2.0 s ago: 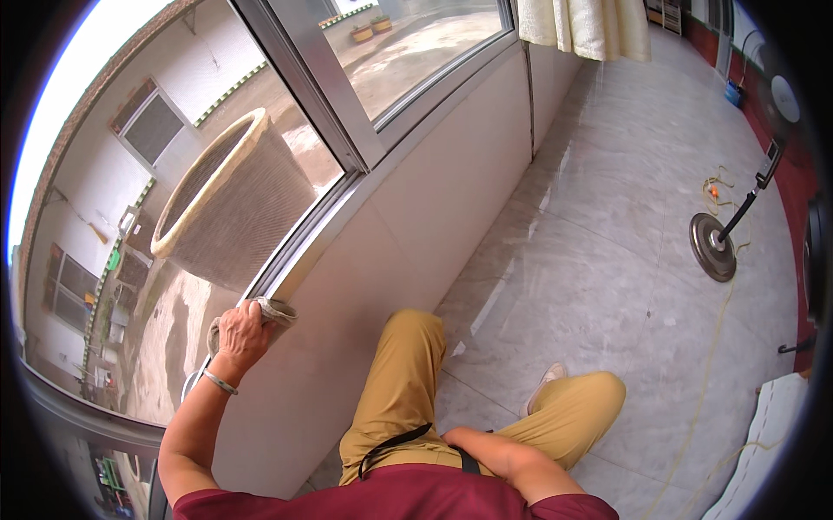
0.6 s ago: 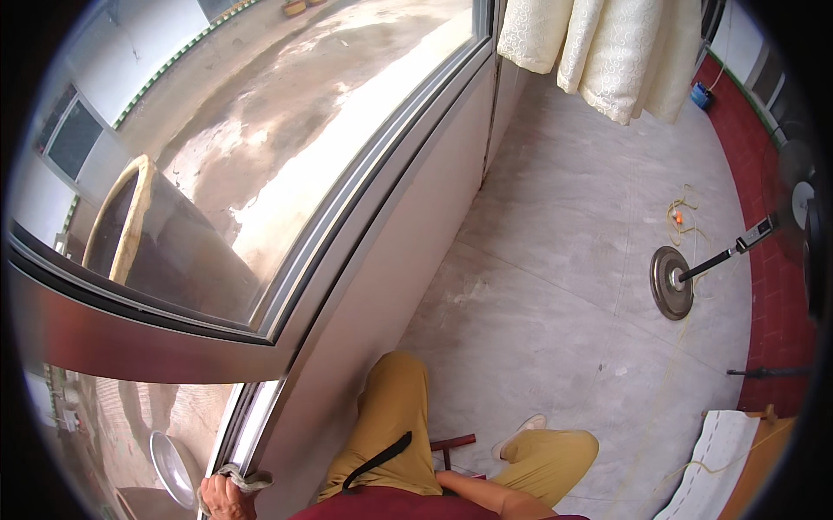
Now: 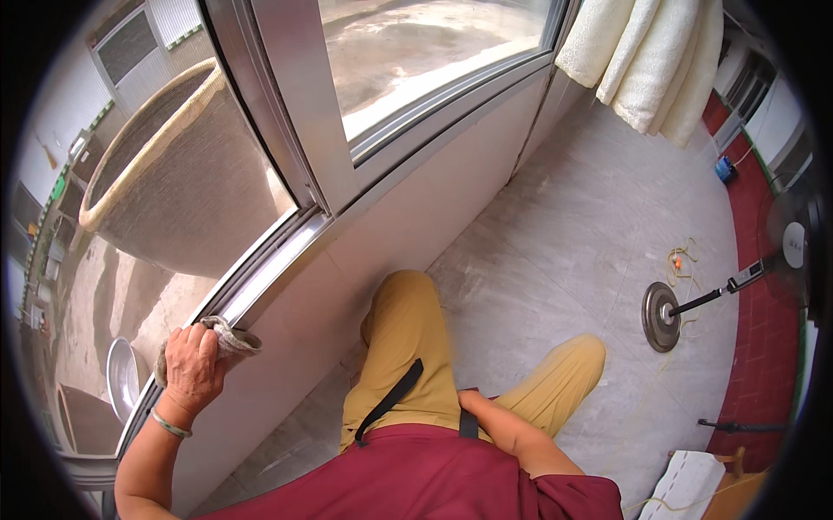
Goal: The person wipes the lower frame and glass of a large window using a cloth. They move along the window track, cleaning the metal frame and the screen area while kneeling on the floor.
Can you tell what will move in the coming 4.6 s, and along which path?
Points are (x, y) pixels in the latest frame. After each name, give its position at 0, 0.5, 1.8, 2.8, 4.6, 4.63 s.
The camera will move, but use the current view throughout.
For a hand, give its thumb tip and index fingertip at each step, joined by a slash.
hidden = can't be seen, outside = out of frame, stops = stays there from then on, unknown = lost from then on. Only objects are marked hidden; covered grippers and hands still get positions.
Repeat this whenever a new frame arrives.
beige cleaning cloth: (224, 341) (222, 333) (284, 237) (454, 101) (283, 247) (282, 250)
metal-framed sliding window screen: (416, 58) (416, 58) (416, 58) (416, 58) (268, 41) (267, 42)
left hand: (225, 360)/(212, 347) (225, 340)/(215, 337) (276, 245)/(276, 213) (464, 122)/(484, 101) (132, 306)/(87, 324) (127, 313)/(86, 332)
right hand: (439, 399)/(445, 398) (425, 393)/(428, 388) (410, 376)/(411, 373) (426, 344)/(423, 344) (261, 286)/(274, 229) (260, 291)/(269, 235)

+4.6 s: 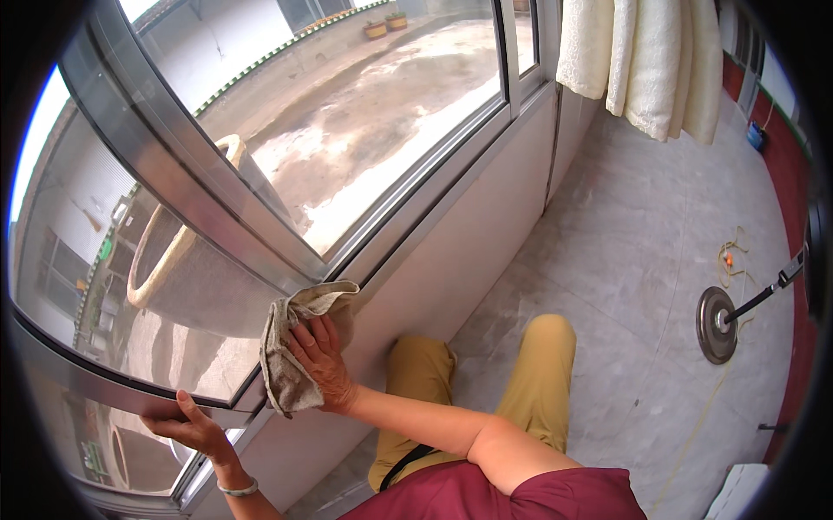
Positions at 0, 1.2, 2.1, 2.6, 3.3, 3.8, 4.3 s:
beige cleaning cloth: (299, 341) (481, 145) (373, 265) (308, 344) (430, 199) (494, 137) (465, 190)
metal-framed sliding window screen: (247, 149) (247, 156) (242, 184) (237, 172) (242, 163) (254, 170) (253, 180)
left hand: (176, 394)/(142, 406) (156, 431)/(137, 441) (171, 414)/(162, 423) (169, 410)/(158, 421) (165, 411)/(158, 424) (166, 417)/(155, 427) (175, 406)/(167, 418)
right hand: (286, 375)/(285, 331) (455, 135)/(490, 114) (337, 275)/(370, 229) (277, 358)/(294, 313) (412, 190)/(439, 162) (502, 134)/(489, 120) (434, 198)/(448, 171)

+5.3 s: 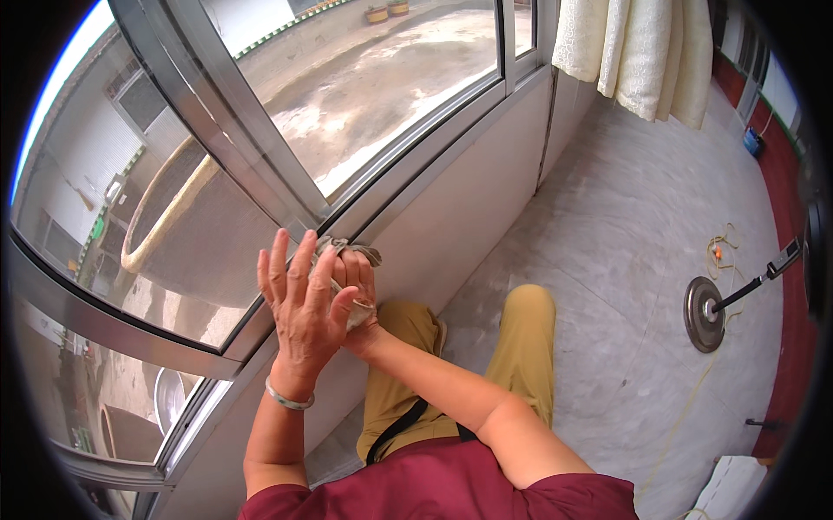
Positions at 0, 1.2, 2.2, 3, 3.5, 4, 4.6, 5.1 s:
beige cleaning cloth: (346, 266) (447, 178) (459, 182) (360, 262) (293, 318) (255, 351) (426, 186) (406, 216)
metal-framed sliding window screen: (247, 117) (280, 130) (280, 147) (259, 155) (236, 177) (251, 155) (251, 144) (237, 175)
left hand: (348, 291)/(323, 259) (152, 364)/(156, 371) (148, 360)/(155, 367) (167, 335)/(170, 343) (172, 342)/(171, 341) (169, 346)/(163, 346) stops
right hand: (337, 286)/(337, 254) (445, 181)/(429, 162) (435, 185)/(452, 160) (343, 270)/(337, 241) (297, 337)/(267, 331) (260, 356)/(234, 361) (432, 193)/(411, 191) (402, 234)/(392, 228)

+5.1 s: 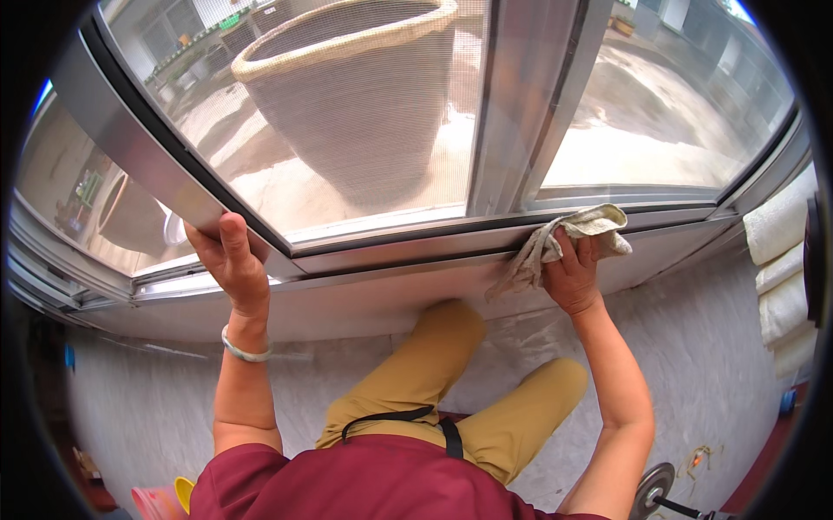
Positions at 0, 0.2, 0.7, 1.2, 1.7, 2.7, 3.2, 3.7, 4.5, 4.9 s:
beige cleaning cloth: (560, 244) (525, 248) (340, 276) (288, 253) (83, 83) hidden (75, 88) (254, 242) (90, 123) (218, 224)
metal-framed sliding window screen: (462, 78) (447, 79) (431, 84) outside hidden hidden hidden outside outside outside
left hand: (225, 217)/(215, 199) (235, 217)/(222, 195) (186, 251)/(210, 185) (173, 224)/(244, 169) (216, 221)/(253, 187) (278, 215)/(269, 203) (188, 235)/(255, 209) (213, 241)/(238, 209) (186, 257)/(235, 216) (157, 306)/(174, 252)
right hand: (542, 255)/(540, 243) (496, 264)/(489, 251) (302, 287)/(291, 278) (255, 269)/(247, 260) unknown

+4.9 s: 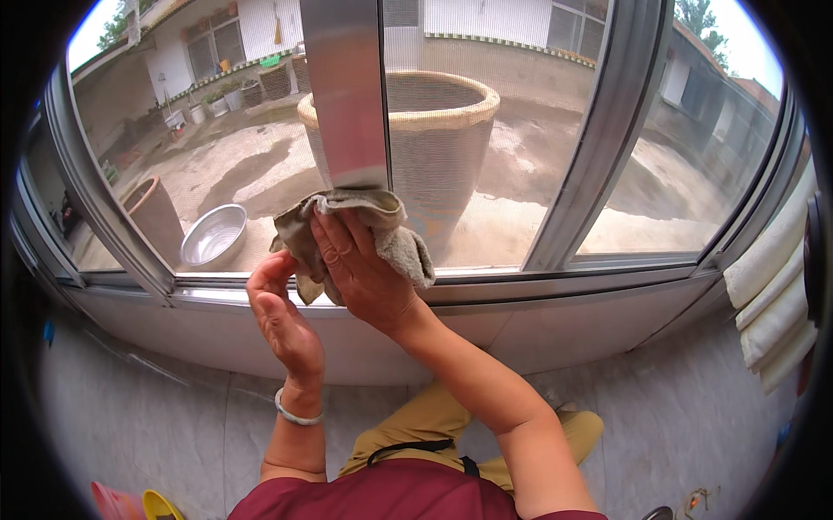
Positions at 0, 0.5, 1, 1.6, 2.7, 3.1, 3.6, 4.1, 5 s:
beige cleaning cloth: (354, 240) (372, 281) (360, 169) (386, 293) (349, 17) outside (344, 35) (384, 222) (421, 293)
left hand: (268, 297)/(286, 255) (385, 251)/(366, 214) (348, 115)/(351, 109) (394, 282)/(372, 249) outside unknown
right hand: (329, 260)/(318, 221) (472, 369)/(463, 356) (503, 405)/(497, 400) (511, 408)/(505, 405) (505, 409)/(501, 406) (498, 408)/(493, 405) (500, 416)/(497, 415) (499, 419)/(499, 418) (491, 423)/(488, 420)

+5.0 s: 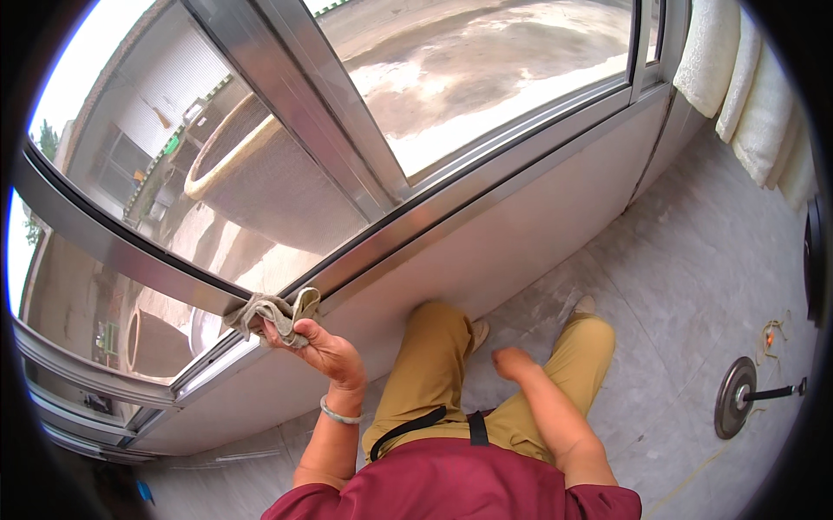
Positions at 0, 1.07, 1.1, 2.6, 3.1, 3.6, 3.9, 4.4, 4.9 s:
beige cleaning cloth: (276, 316) (541, 278) (541, 275) (636, 103) (616, 114) (490, 202) (395, 263) (371, 277) (505, 196)
metal-framed sliding window screen: (325, 97) (325, 97) (330, 82) (396, 72) (374, 95) (346, 105) (332, 97) (335, 81) (350, 65)
left hand: (288, 329)/(265, 313) (288, 325)/(265, 299) (252, 320)/(229, 302) (189, 312)/(200, 297) (182, 311)/(206, 285) (187, 310)/(197, 284) (187, 306)/(194, 282) (182, 305)/(186, 283) (178, 304)/(184, 287)
right hand: (499, 363)/(497, 361) (590, 277)/(565, 249) (590, 272)/(565, 247) (632, 93)/(635, 96) (607, 107)/(611, 105) (454, 204)/(475, 188) (355, 281)/(368, 258) (341, 295)/(342, 274) (492, 190)/(500, 184)

